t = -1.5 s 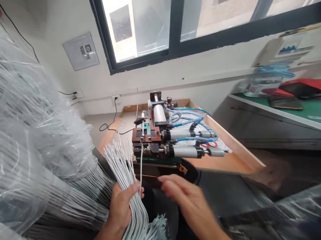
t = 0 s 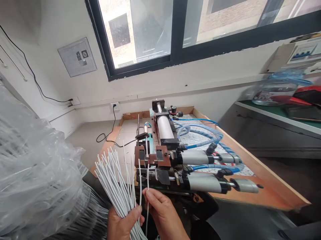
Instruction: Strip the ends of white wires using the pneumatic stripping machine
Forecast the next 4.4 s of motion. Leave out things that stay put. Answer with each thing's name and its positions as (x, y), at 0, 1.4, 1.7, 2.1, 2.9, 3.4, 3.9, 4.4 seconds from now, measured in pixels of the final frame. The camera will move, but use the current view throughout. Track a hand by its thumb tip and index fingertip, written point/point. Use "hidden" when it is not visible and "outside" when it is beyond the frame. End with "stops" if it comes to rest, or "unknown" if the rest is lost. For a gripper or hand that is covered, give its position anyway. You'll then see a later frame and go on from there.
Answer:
large bundle of white wires: (120, 197) (119, 199) (119, 197) (116, 198) (112, 215) (124, 211) (117, 207) (116, 198)
small bunch of white wires: (148, 190) (157, 197) (156, 195) (156, 198) outside (186, 227) (146, 206) (150, 194)
left hand: (140, 204)/(137, 205) (140, 205)/(137, 204) (140, 204)/(135, 201) (133, 202)/(130, 198) (133, 220)/(126, 217) (138, 219)/(139, 214) (135, 213)/(135, 213) (136, 202)/(133, 200)
right hand: (146, 190)/(142, 190) (149, 192)/(147, 200) (149, 187)/(150, 197) (149, 195)/(147, 203) outside (174, 222)/(175, 200) (144, 204)/(141, 214) (149, 190)/(144, 196)

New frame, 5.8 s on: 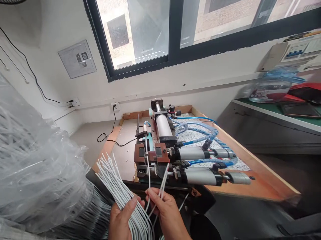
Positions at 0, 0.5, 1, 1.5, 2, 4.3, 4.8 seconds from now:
large bundle of white wires: (119, 192) (121, 192) (123, 197) (123, 196) (125, 199) hidden hidden
small bunch of white wires: (158, 193) (161, 192) (158, 194) (163, 191) (164, 199) (171, 199) (170, 196)
left hand: (137, 197)/(137, 197) (138, 195)/(136, 196) (142, 206)/(141, 207) stops
right hand: (148, 189)/(145, 194) (150, 185)/(147, 191) (146, 187)/(142, 194) (150, 183)/(147, 190) (147, 192)/(144, 199) (155, 192)/(154, 198) (153, 188)/(154, 199)

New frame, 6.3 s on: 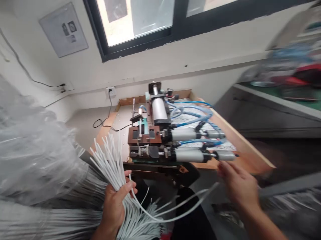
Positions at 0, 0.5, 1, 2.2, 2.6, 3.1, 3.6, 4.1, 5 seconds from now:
large bundle of white wires: (115, 176) (119, 182) (119, 184) (129, 200) (124, 196) (125, 199) (123, 197) (124, 204) (122, 195)
left hand: (131, 182)/(128, 172) (135, 188)/(134, 181) (137, 190)/(135, 184) (146, 217)/(146, 211) (143, 212)/(141, 203) (144, 216)/(142, 211) (142, 213)/(139, 212) (144, 225)/(139, 228) (142, 212)/(141, 210)

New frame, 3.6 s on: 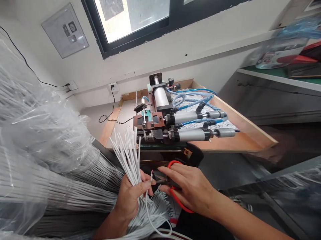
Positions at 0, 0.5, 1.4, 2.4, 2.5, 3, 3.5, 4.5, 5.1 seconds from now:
large bundle of white wires: (132, 170) (134, 175) (132, 170) (132, 175) (132, 174) (130, 164) (120, 158) (124, 150) (124, 150)
red-handled scissors: (172, 183) (174, 186) (177, 192) (171, 189) (172, 188) (212, 154) hidden hidden hidden
left hand: (150, 182)/(148, 181) (152, 190)/(149, 192) (150, 181)/(149, 180) (153, 188)/(150, 186) (154, 188)/(151, 187) (146, 171)/(144, 165) (134, 159)/(135, 163) (133, 150)/(132, 149) (138, 151)/(136, 154)
right hand: (163, 185)/(158, 169) (162, 185)/(160, 178) (163, 186)/(164, 178) (151, 172)/(151, 166) (152, 171)/(151, 166) (205, 152)/(208, 152) (198, 125)/(199, 133) (147, 142)/(143, 145) (145, 140)/(142, 148)

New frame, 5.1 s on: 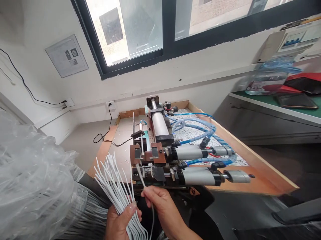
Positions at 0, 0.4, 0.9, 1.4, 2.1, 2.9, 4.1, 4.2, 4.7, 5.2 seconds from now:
large bundle of white wires: (118, 197) (121, 197) (117, 193) (120, 189) (124, 200) (120, 200) (122, 202) (122, 202) (121, 201) (124, 202)
small bunch of white wires: (146, 189) (154, 192) (152, 190) (158, 193) (156, 194) (157, 199) (164, 201) (163, 201) (168, 204) (155, 195)
left hand: (135, 201)/(134, 201) (138, 200)/(136, 199) (134, 195)/(130, 190) (135, 194)/(134, 190) (142, 206)/(141, 203) (135, 205)/(136, 200) (140, 208)/(137, 205) (141, 208)/(138, 205) (131, 204)/(132, 197) (136, 206)/(137, 205)
right hand: (144, 186)/(141, 196) (145, 188)/(141, 192) (142, 186)/(139, 193) (147, 191)/(147, 199) (143, 191)/(140, 195) (144, 195)/(143, 208) (147, 200)/(144, 208) (146, 198)/(143, 202) (149, 202)/(148, 209) (140, 196)/(137, 201)

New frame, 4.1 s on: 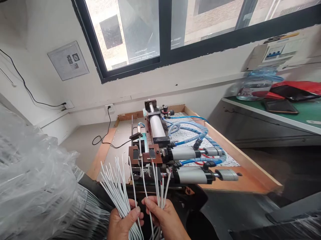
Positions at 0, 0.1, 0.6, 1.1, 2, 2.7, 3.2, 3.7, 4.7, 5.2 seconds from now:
small bunch of white wires: (160, 199) (160, 199) (164, 202) (152, 193) (150, 195) (156, 189) (154, 196) (159, 195) outside hidden
left hand: (138, 206)/(135, 204) (139, 206)/(136, 204) (130, 202)/(130, 196) (135, 204)/(135, 203) (136, 208)/(136, 206) (132, 200)/(129, 200) (139, 204)/(140, 202) (133, 201)/(131, 203) unknown
right hand: (145, 198)/(142, 206) (144, 196)/(141, 201) (146, 199)/(145, 207) (138, 194)/(136, 199) (138, 200)/(137, 209) (144, 183)/(144, 189) (141, 193)/(139, 199) (143, 192)/(141, 200) (283, 222)/(264, 229) unknown

